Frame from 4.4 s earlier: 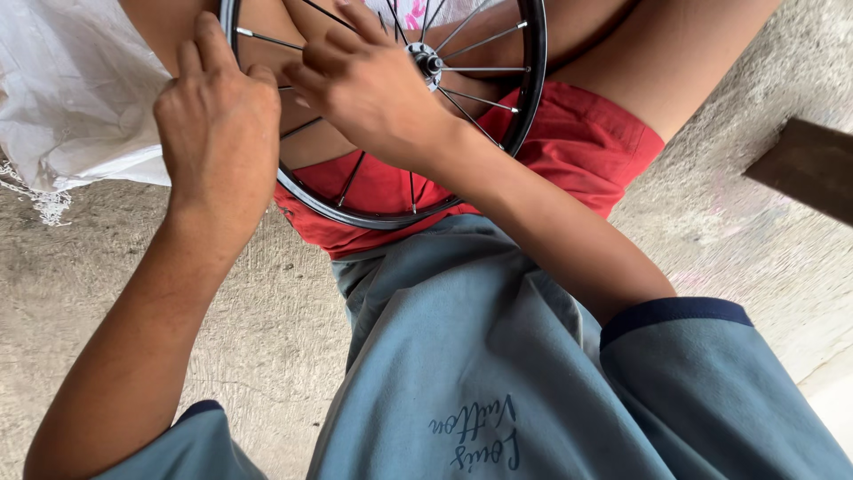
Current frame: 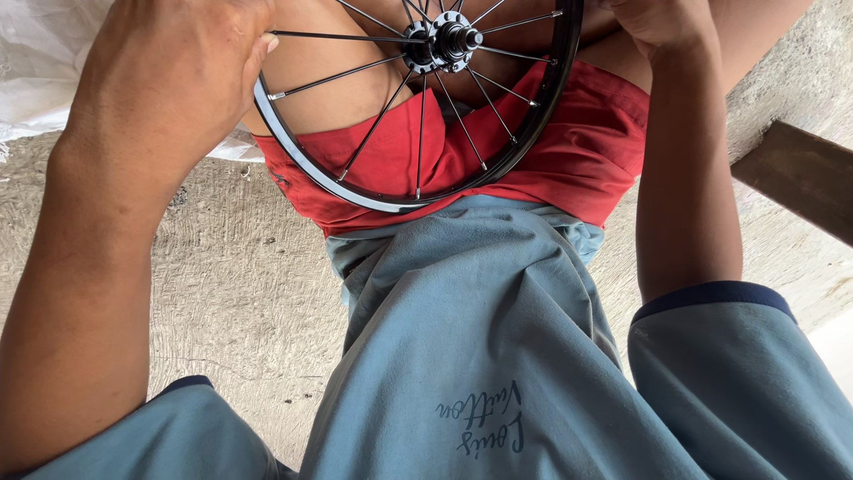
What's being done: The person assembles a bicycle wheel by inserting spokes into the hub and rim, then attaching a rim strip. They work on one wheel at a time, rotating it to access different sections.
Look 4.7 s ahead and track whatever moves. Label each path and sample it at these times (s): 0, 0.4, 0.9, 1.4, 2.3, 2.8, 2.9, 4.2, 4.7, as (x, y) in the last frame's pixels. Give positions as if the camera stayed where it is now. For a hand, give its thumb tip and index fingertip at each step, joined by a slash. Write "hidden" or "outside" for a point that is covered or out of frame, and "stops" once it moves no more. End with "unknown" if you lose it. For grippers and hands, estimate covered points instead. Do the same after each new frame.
black spoked bicycle wheel: (424, 48) (433, 49) (424, 53) (405, 51) (429, 51) (459, 43) (454, 44) (438, 48) (436, 50)
left hand: (262, 36)/(246, 23) (274, 41)/(261, 27) (271, 33)/(246, 21) (250, 39)/(222, 29) (255, 38)/(254, 24) (304, 64)/(265, 39) (273, 53)/(270, 38) (245, 39)/(246, 20) (252, 40)/(246, 19)

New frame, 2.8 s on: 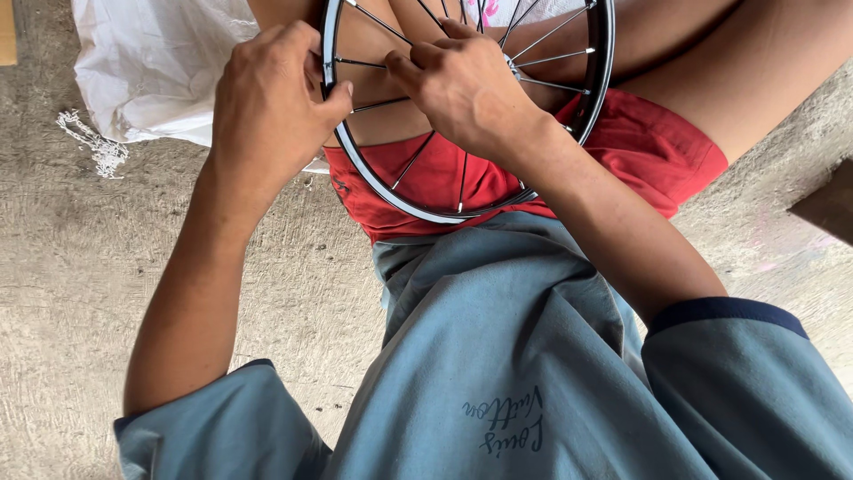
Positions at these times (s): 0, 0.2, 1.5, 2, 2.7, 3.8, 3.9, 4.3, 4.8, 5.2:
black spoked bicycle wheel: (473, 67) (469, 67) (455, 70) (452, 71) (448, 69) (453, 62) stops
left hand: (344, 83)/(316, 64) (321, 74)/(320, 63) (302, 64)/(303, 49) (306, 64)/(303, 48) (301, 55)/(294, 44) (304, 48)/(295, 36) (302, 50)/(292, 38) (300, 48)/(291, 40) (291, 56)/(283, 40) (296, 42)/(291, 35)
right hand: (423, 90)/(393, 57) (416, 87)/(389, 57) (412, 89)/(382, 60) (409, 88)/(378, 59) (407, 84)/(378, 60) (407, 79)/(385, 55) (407, 80)/(380, 55) (408, 76)/(379, 54) (402, 77)/(375, 54) (404, 70)/(384, 49)

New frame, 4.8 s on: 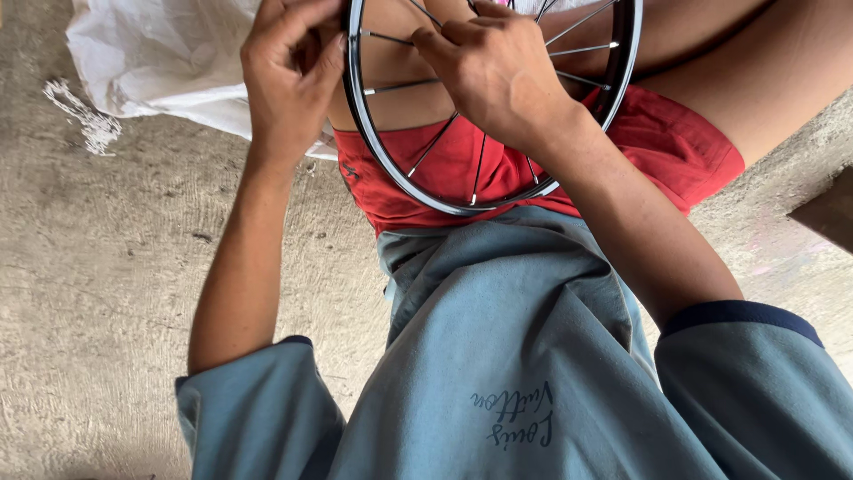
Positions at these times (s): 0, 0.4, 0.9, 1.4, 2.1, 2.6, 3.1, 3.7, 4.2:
black spoked bicycle wheel: (496, 53) (500, 51) (528, 39) (561, 32) (554, 44) (579, 44) (614, 42) (580, 39) (546, 28)
left hand: (343, 37)/(340, 20) (350, 24)/(347, 16) (433, 35)/(442, 13) (500, 43)/(508, 23) (454, 119)/(418, 67) (523, 116)/(470, 61) (613, 153)/(533, 80) (471, 3)/(494, 11) outside
right hand: (449, 66)/(426, 41) (452, 59)/(435, 37) (486, 42)/(495, 33) (560, 126)/(562, 82) (558, 80)/(550, 96) (572, 99)/(573, 110) (616, 80)/(636, 13) (603, 58)/(611, 45) (541, 90)/(578, 19)

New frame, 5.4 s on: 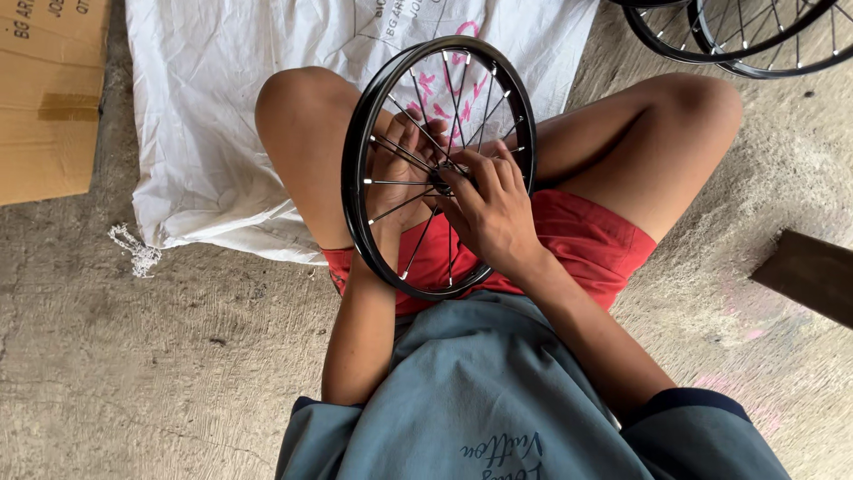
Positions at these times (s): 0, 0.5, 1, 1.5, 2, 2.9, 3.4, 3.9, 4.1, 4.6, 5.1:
black spoked bicycle wheel: (440, 168) (437, 169) (440, 168) (440, 176) (439, 178) (436, 153) (414, 144) (421, 129) (438, 162) (569, 132) (605, 57)
left hand: (413, 110)/(429, 103) (396, 118)/(414, 131) (388, 159)/(383, 149) (394, 194)/(392, 183) (397, 212)/(391, 191) (383, 231)/(355, 186) (389, 220)/(351, 164) (422, 216)/(373, 146) (456, 235)/(418, 155) outside outside
right hand: (435, 197)/(443, 164) (438, 183)/(442, 170) (435, 185)/(444, 175) (443, 197)/(454, 184) (438, 214)/(426, 200) (440, 206)/(411, 188) (420, 186)/(396, 167) (453, 166)/(434, 149) (479, 204)/(474, 191) (595, 166)/(585, 150) (615, 78)/(610, 69)

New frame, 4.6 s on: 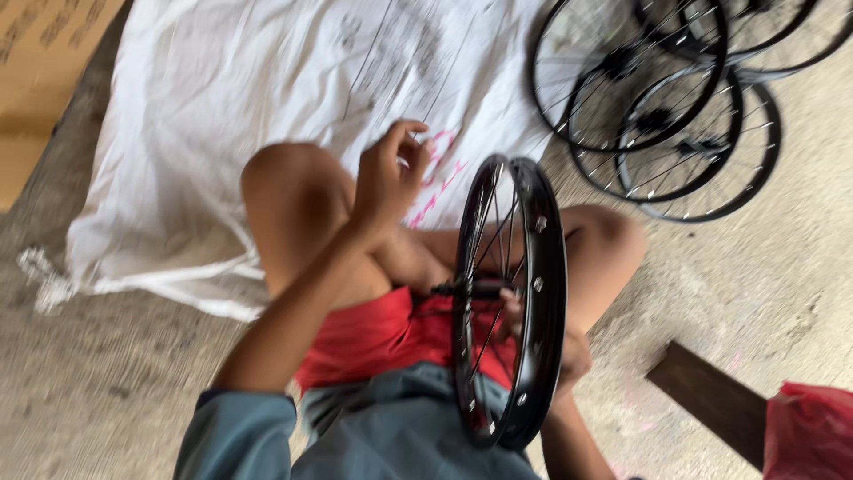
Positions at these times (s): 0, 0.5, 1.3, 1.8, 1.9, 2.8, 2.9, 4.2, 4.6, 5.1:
black spoked bicycle wheel: (509, 299) (542, 226) (534, 288) (492, 412) (456, 421) (268, 454) (268, 451) (366, 438) (477, 353) (599, 356)
small silver spoke nipple: hidden hidden (456, 129) outside outside outside hidden hidden hidden hidden
left hand: (437, 139)/(430, 127) outside (464, 137)/(455, 114) outside outside outside outside outside (340, 431)/(330, 421) (432, 300)/(433, 293)
right hand: (526, 334)/(520, 316) (549, 248)/(545, 237) (539, 320)/(531, 306) (455, 422)/(452, 424) (429, 435)/(428, 438) (292, 466)/(262, 473) (288, 463)/(260, 468) (428, 390)/(414, 383) (537, 366)/(520, 355) (691, 410)/(680, 384)

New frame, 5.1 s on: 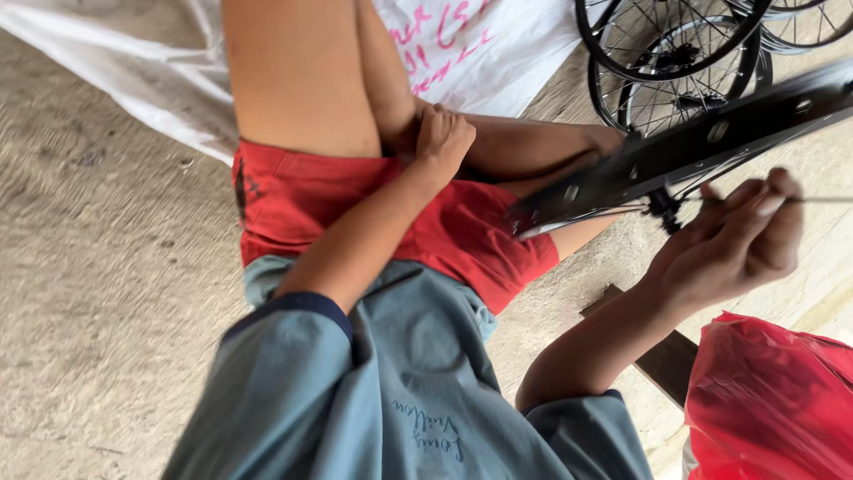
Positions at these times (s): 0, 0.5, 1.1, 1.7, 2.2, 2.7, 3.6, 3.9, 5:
black spoked bicycle wheel: (680, 157) (696, 170) (667, 183) (578, 140) (613, 134) (629, 147) (507, 71) (503, 75) (496, 76)
small silver spoke nipple: hidden hidden hidden (511, 103) (590, 97) hidden hidden hidden hidden
left hand: (457, 128)/(456, 124) (472, 119)/(463, 118) (468, 143)/(460, 140) (501, 110)/(502, 99) (578, 108)/(576, 101) (605, 136)/(602, 122) (483, 132)/(509, 99) (477, 138)/(494, 109) (459, 144)/(475, 118)
right hand: (781, 197)/(771, 176) (769, 206)/(760, 188) (710, 223)/(705, 207) (543, 185)/(538, 162) (591, 169)/(590, 152) (564, 300)/(613, 151) (437, 193)/(455, 93) stops

